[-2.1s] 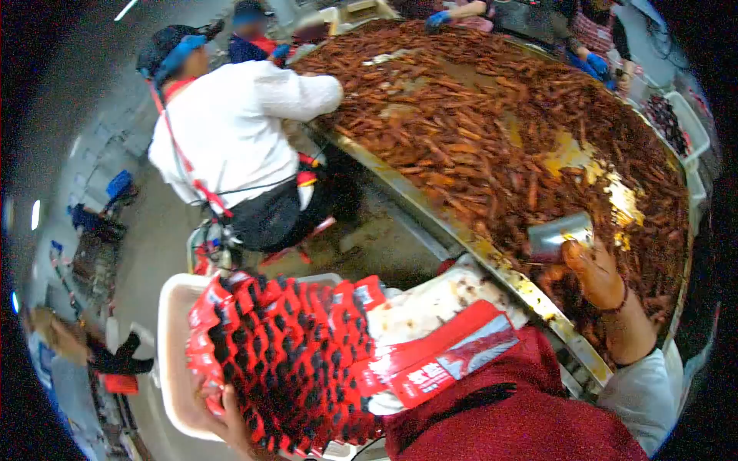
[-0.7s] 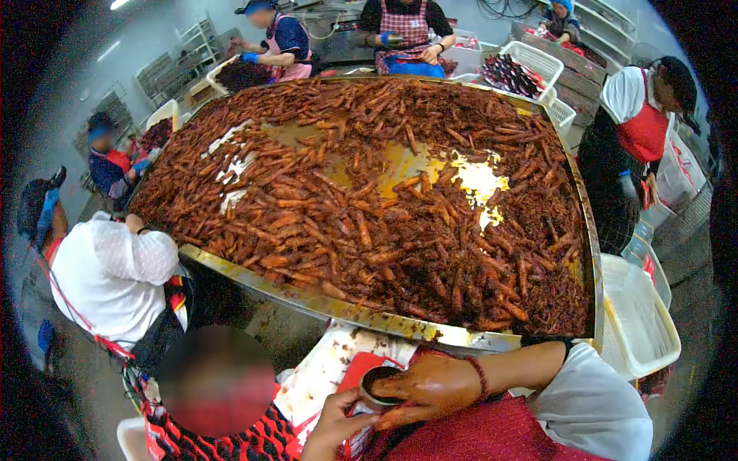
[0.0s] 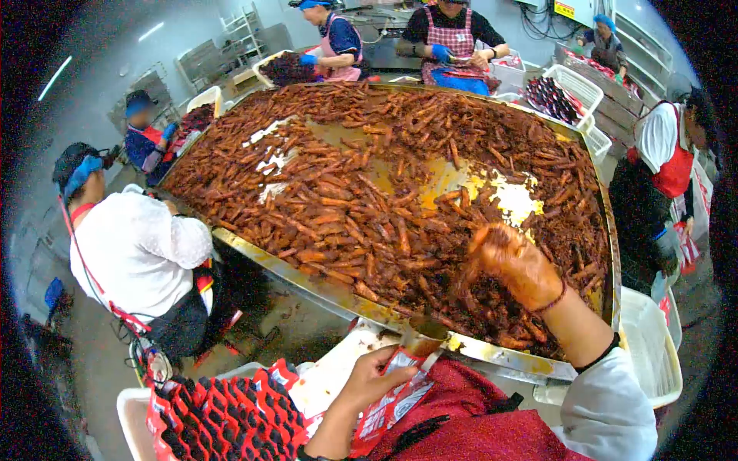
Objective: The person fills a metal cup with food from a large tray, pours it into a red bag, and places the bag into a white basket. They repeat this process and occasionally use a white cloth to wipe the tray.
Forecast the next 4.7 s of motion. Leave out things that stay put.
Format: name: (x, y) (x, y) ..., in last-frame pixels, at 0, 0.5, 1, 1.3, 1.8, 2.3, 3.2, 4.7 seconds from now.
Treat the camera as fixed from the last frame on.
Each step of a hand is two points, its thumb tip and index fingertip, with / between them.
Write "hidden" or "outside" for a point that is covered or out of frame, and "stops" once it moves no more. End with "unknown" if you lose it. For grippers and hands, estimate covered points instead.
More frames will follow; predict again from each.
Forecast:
metal funnel cup: (423, 338) (390, 379) (373, 347) (400, 317) (445, 295) (424, 337) (386, 370) (381, 319)
red snack bag: (390, 394) (325, 423) outside hidden hidden hidden hidden hidden
red snack bag: hidden hidden (377, 406) (377, 406) (385, 401) (378, 402) (367, 421) outside
left hand: (417, 370)/(414, 356) (379, 410)/(370, 372) outside (343, 430)/(322, 411) (366, 396)/(363, 394) (370, 400)/(364, 400) (384, 400)/(383, 382) outside
right hand: (485, 255)/(479, 241) (395, 412)/(406, 395) (380, 358)/(384, 363) (402, 327)/(398, 332) (450, 296)/(441, 305) (437, 327)/(423, 334) (438, 331)/(452, 320) (381, 332)/(374, 322)

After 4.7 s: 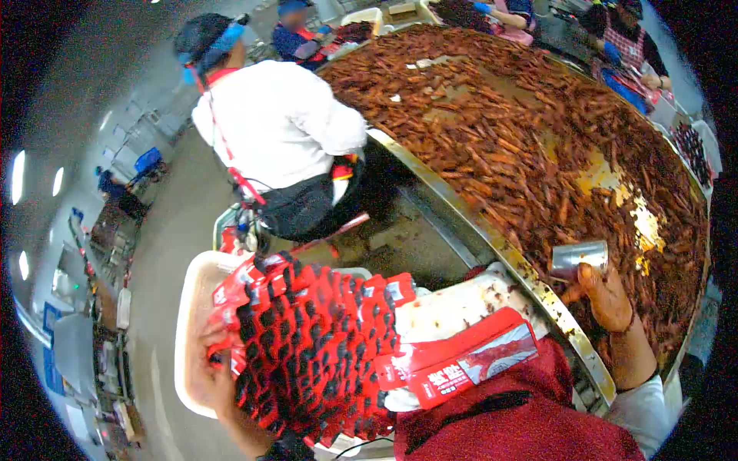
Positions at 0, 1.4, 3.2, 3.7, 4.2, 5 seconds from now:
metal funnel cup: (579, 259) (569, 303) (553, 290) (598, 249) (610, 264) (552, 331)
red snack bag: (470, 361) (519, 340) (300, 318) hidden hidden hidden
red snack bag: hidden hidden (471, 359) (471, 359) (487, 352) (483, 375)
left hand: (236, 349)/(225, 340) (509, 344)/(499, 329) (327, 350)/(333, 324) (420, 349)/(416, 324) (492, 361)/(499, 338) (518, 370)/(524, 351)
right hand: (578, 271)/(566, 261) (574, 313)/(557, 313) (557, 312)/(540, 300) (619, 243)/(598, 250) (630, 259)/(608, 261) (553, 358)/(539, 350)

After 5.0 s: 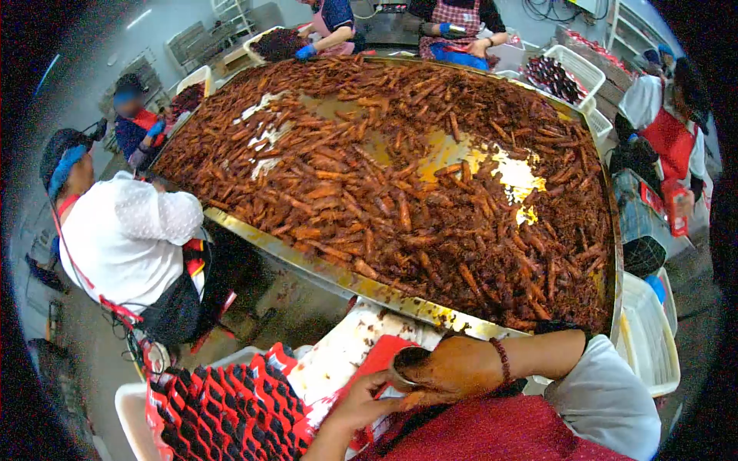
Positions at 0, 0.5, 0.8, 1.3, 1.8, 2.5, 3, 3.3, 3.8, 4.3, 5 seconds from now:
metal funnel cup: (408, 369) (358, 349) (378, 338) (408, 322) (360, 359) (414, 278) (453, 266) (424, 300) (414, 351) (381, 348) (348, 331)
red snack bag: (381, 415) (363, 405) (370, 397) (383, 382) (309, 404) hidden hidden hidden hidden hidden hidden
red snack bag: hidden hidden hidden hidden (359, 408) (359, 408) (376, 384) (352, 391) (385, 396) (376, 405) (364, 396)
sauce-coated food piece: hidden hidden (449, 287) (404, 299) hidden hidden hidden hidden hidden hidden hidden
left hand: (406, 404)/(405, 382) (368, 388)/(365, 365) (380, 376)/(378, 360) (410, 360)/(406, 341) (295, 416)/(289, 388) (240, 419)/(218, 403) (390, 395)/(384, 387) (365, 386)/(356, 386) (393, 394)/(392, 373) (385, 391)/(383, 362) (363, 372)/(357, 358)
right hand: (418, 397)/(405, 389) (425, 267)/(435, 257) (447, 281)/(463, 274) (423, 321)/(415, 301) (371, 395)/(380, 375) (418, 292)/(422, 307) (459, 265)/(450, 284) (434, 281)/(417, 299) (417, 392)/(420, 369) (523, 268)/(520, 253) (496, 235)/(498, 226)

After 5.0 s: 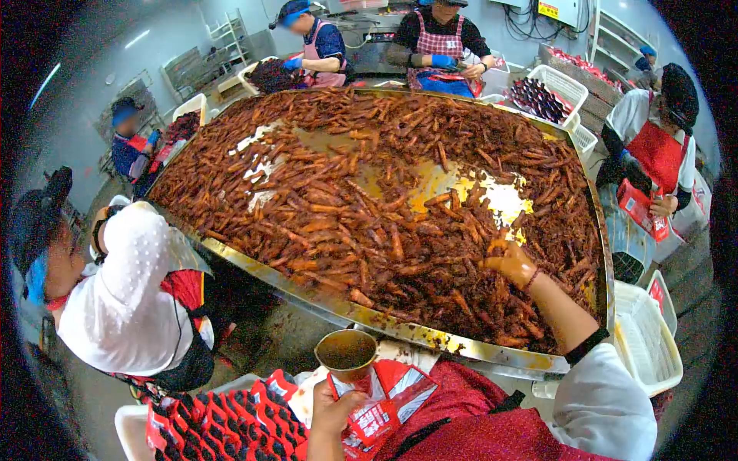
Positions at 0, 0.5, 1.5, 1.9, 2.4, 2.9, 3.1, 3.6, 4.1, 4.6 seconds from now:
metal funnel cup: (347, 355) (315, 353) (309, 362) (312, 363) (349, 346) (311, 362) (314, 362) (406, 321) (403, 325) (347, 386)
red snack bag: (364, 411) (346, 407) (344, 408) (347, 406) (367, 401) (347, 413) (343, 414) (380, 385) (384, 392) (251, 448)
sauce-coated food piece: hidden hidden hidden hidden hidden hidden (446, 281) (413, 295) hidden hidden
left hand: (363, 392)/(356, 380) (335, 391)/(331, 376) (332, 397)/(316, 377) (335, 395)/(315, 374) (363, 383)/(356, 367) (337, 398)/(333, 387) (334, 398)/(332, 388) (399, 365)/(395, 349) (403, 373)/(398, 354) (301, 429)/(283, 407)
right hand: (483, 260)/(486, 252) (465, 251)/(468, 250) (447, 245)/(451, 237) (463, 266)/(463, 261) (477, 261)/(481, 246) (450, 282)/(453, 271) (451, 271)/(452, 269) (424, 282)/(405, 272) (430, 308)/(414, 281) (360, 416)/(353, 396)

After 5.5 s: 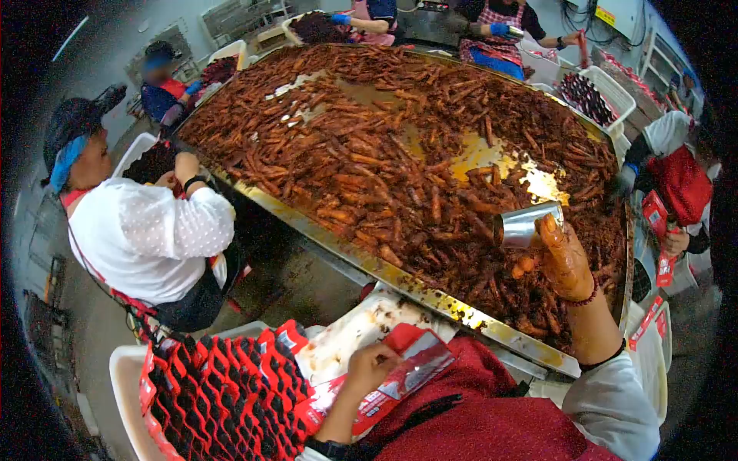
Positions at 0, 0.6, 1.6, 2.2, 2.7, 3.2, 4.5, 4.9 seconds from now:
metal funnel cup: (530, 226) (489, 264) (395, 351) (458, 306) (423, 305) (416, 306) (461, 270) (487, 246)
red snack bag: (399, 371) (395, 379) (369, 398) (402, 366) (390, 369) (387, 370) (247, 366) (155, 395)
left hand: (401, 362)/(395, 357) (397, 390)/(400, 381) (392, 387)/(389, 372) (445, 346)/(441, 333) (417, 350)/(413, 328) (412, 346)/(409, 330) (209, 391)/(201, 377) (163, 415)/(146, 400)
right hand: (543, 222)/(525, 227) (503, 254)/(482, 267) (481, 278)/(491, 269) (494, 280)/(491, 259) (474, 259)/(468, 261) (482, 269)/(485, 258) (476, 273)/(487, 291) (505, 246)/(499, 258)

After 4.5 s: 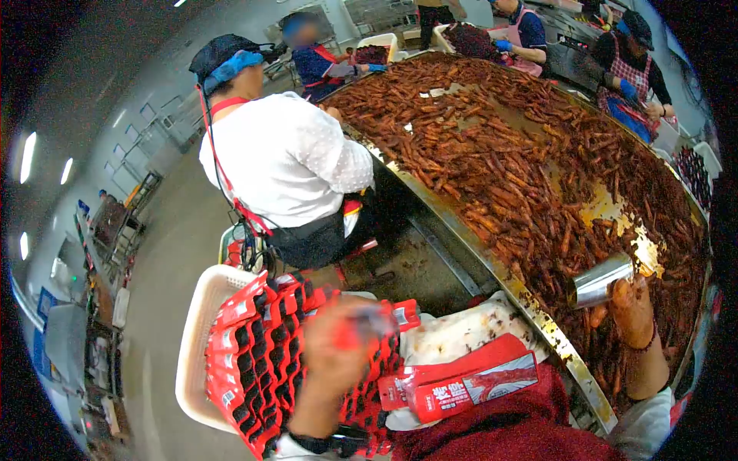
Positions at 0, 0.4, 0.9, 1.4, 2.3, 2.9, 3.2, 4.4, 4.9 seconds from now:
metal funnel cup: (602, 280) (612, 275) (651, 275) (614, 292) (562, 334) (549, 315) (561, 319) (610, 281) (597, 296)
red snack bag: (362, 325) (244, 319) hidden hidden hidden hidden hidden hidden hidden
red snack bag: (475, 379) (475, 379) (469, 380) (467, 382) (439, 401) (464, 379) (470, 377) hidden hidden
red snack bag: hidden hidden hidden hidden hidden (533, 368) (533, 368) (486, 376) (482, 377)
sauce-coated food piece: hidden hidden hidden hidden hidden (629, 242) (584, 302) hidden hidden
left hand: (374, 326)/(374, 310) (250, 340)/(239, 321) (502, 366)/(497, 360) (499, 387)/(498, 381) (522, 379)/(524, 364) (540, 345)/(535, 339) (547, 352)/(545, 338) (490, 372)/(485, 348) (495, 387)/(491, 383)
right hand: (613, 283)/(611, 303) (625, 277)/(617, 288) (663, 274)/(649, 283) (630, 283)/(613, 301) (573, 349)/(565, 343) (616, 252)/(616, 249) (606, 309)/(590, 296) (616, 283)/(605, 295) (605, 292)/(586, 302)

